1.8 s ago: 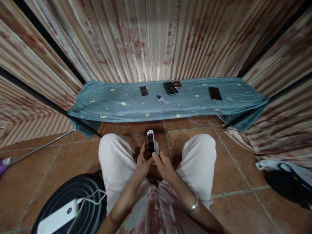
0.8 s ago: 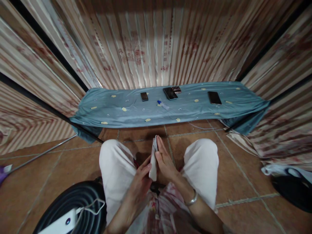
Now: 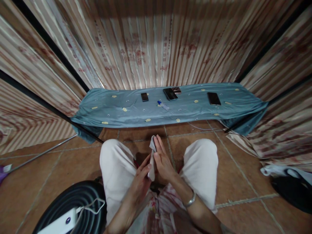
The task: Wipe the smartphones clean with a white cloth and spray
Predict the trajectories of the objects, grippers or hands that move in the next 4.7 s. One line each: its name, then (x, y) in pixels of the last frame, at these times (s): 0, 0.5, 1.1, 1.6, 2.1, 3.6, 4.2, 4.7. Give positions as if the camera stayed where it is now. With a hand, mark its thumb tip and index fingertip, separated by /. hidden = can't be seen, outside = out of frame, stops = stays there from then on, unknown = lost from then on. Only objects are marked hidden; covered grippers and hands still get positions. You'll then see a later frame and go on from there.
white smartphone: (152, 161) (148, 157) (149, 154) (149, 153) (148, 152) (154, 159) (152, 157) (149, 151)
white cloth: (153, 145) (155, 145) (151, 149) (143, 161) (149, 159) (161, 146) (158, 147) (151, 162)
left hand: (152, 164)/(153, 154) (145, 158)/(150, 156) (147, 157)/(150, 155) unknown
right hand: (155, 152)/(155, 137) (157, 154)/(159, 140) (151, 157)/(152, 141) (142, 178)/(144, 155) (150, 170)/(148, 152) (163, 148)/(153, 153) (156, 154)/(155, 140) (151, 170)/(149, 151)

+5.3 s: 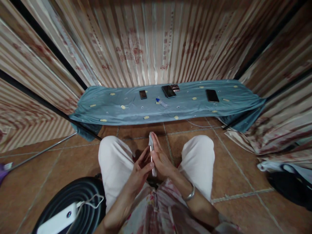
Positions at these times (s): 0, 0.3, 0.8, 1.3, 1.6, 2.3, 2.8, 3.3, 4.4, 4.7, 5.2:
white smartphone: (153, 155) (155, 155) (154, 151) (156, 151) (152, 147) (152, 155) (149, 151) (147, 149) (154, 162) (156, 167) (156, 169)
white cloth: (151, 140) (157, 141) (158, 138) (162, 138) (157, 145) (156, 152) (158, 159) (158, 159) (149, 156) (152, 150) (150, 150)
left hand: (154, 163)/(150, 147) (156, 164)/(152, 147) (158, 164)/(149, 144) (158, 167)/(150, 152) (155, 163)/(147, 146) (152, 146)/(152, 142) (151, 141)/(144, 137) (154, 145)/(144, 137) unknown
right hand: (151, 150)/(151, 133) (155, 146)/(154, 135) (155, 144)/(152, 137) (158, 141)/(153, 138) (150, 151)/(148, 144) (148, 160)/(148, 153) (154, 162)/(150, 163) (154, 160)/(152, 165) (151, 163)/(144, 144) (156, 154)/(145, 143) (157, 154)/(145, 144)

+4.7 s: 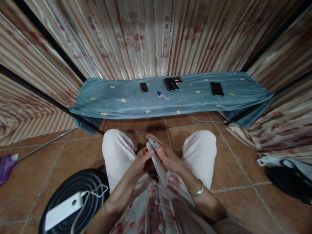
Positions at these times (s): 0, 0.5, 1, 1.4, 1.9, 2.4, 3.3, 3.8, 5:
white smartphone: (157, 161) (157, 163) (150, 153) (150, 149) (151, 149) (148, 150) (152, 140) (152, 139) (154, 137)
white cloth: (154, 144) (151, 145) (153, 151) (155, 152) (156, 160) (155, 167) (170, 152) (162, 153) (168, 159)
left hand: (155, 150)/(158, 150) (159, 154)/(158, 150) (146, 141)/(149, 137) (149, 140)/(149, 138) (151, 141)/(147, 135) (150, 144)/(142, 137) (148, 130)/(148, 132) (149, 129)/(148, 131) (143, 128)/(145, 128)
right hand: (157, 149)/(146, 138) (159, 148)/(146, 139) (158, 159)/(150, 144) (155, 157)/(152, 146) (156, 157)/(152, 161) (155, 156)/(155, 166) (170, 148)/(170, 157) (161, 152)/(157, 144) (165, 147)/(163, 152)

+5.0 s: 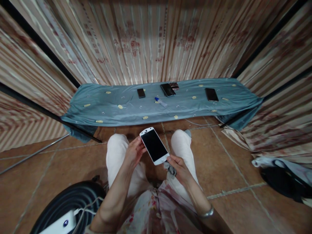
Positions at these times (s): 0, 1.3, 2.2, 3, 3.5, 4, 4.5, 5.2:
white smartphone: (154, 146) (166, 117) (169, 94) (168, 90) stops
white cloth: (170, 169) (175, 134) (175, 105) (174, 101) (167, 100) (159, 100) (150, 99) (148, 107)
left hand: (143, 137)/(145, 137) (158, 111)/(159, 110) (160, 113)/(161, 113) (157, 110)/(158, 111) (155, 111)/(156, 111) (153, 110)/(155, 111) (150, 111)/(152, 112) (138, 108)/(140, 109)
right hand: (167, 157)/(164, 162) (173, 124)/(171, 127) (173, 98)/(174, 101) (173, 92)/(172, 93) unknown

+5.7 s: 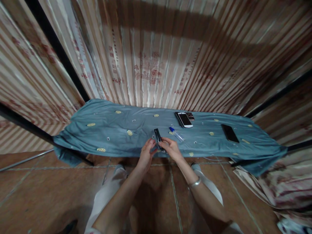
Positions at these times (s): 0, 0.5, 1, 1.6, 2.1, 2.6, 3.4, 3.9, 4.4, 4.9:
white cloth: (164, 149) (169, 156) (167, 144) (169, 143) (172, 142) (171, 140) (164, 146) (173, 148) (172, 154) (167, 149)
small black smartphone: (158, 138) (157, 148) (157, 140) (161, 132) stops
left hand: (154, 139)/(154, 139) (153, 139)/(160, 143) (153, 133)/(160, 136) (158, 136)/(155, 135) (171, 140)/(169, 138) (166, 139)/(164, 139) (163, 140)/(162, 139) (173, 150)/(170, 150) (159, 138)/(165, 143) (165, 151)/(157, 138)
right hand: (159, 142)/(158, 139) (167, 150)/(163, 145) (159, 144)/(160, 137) (160, 136)/(164, 130) (172, 139)/(167, 129) (176, 137)/(175, 137) (169, 144)/(168, 143) (176, 139)/(174, 141) (179, 140)/(176, 143) (178, 151)/(176, 143)

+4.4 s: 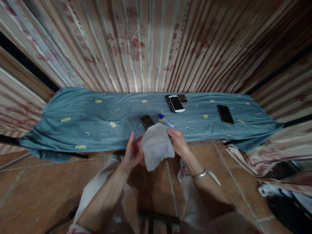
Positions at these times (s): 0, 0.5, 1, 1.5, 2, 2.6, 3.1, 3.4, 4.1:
white cloth: (156, 146) (153, 141) (152, 140) (158, 145) (160, 142) (159, 140) (157, 139) (157, 141) (148, 142)
left hand: (139, 132)/(149, 135) (149, 144)/(142, 130) (146, 142)/(145, 139) (148, 143)/(146, 145) (148, 142)/(149, 142) (144, 140)/(145, 138) (141, 139)/(143, 138) (144, 140)/(143, 137) (151, 142)/(146, 134)
right hand: (165, 130)/(162, 133) (164, 142)/(162, 134) (165, 138)/(163, 137) (169, 136)/(166, 133) (171, 133)/(169, 132) (171, 132)/(169, 130) (170, 132)/(168, 131) (168, 132)/(166, 130) (158, 135)/(153, 131)

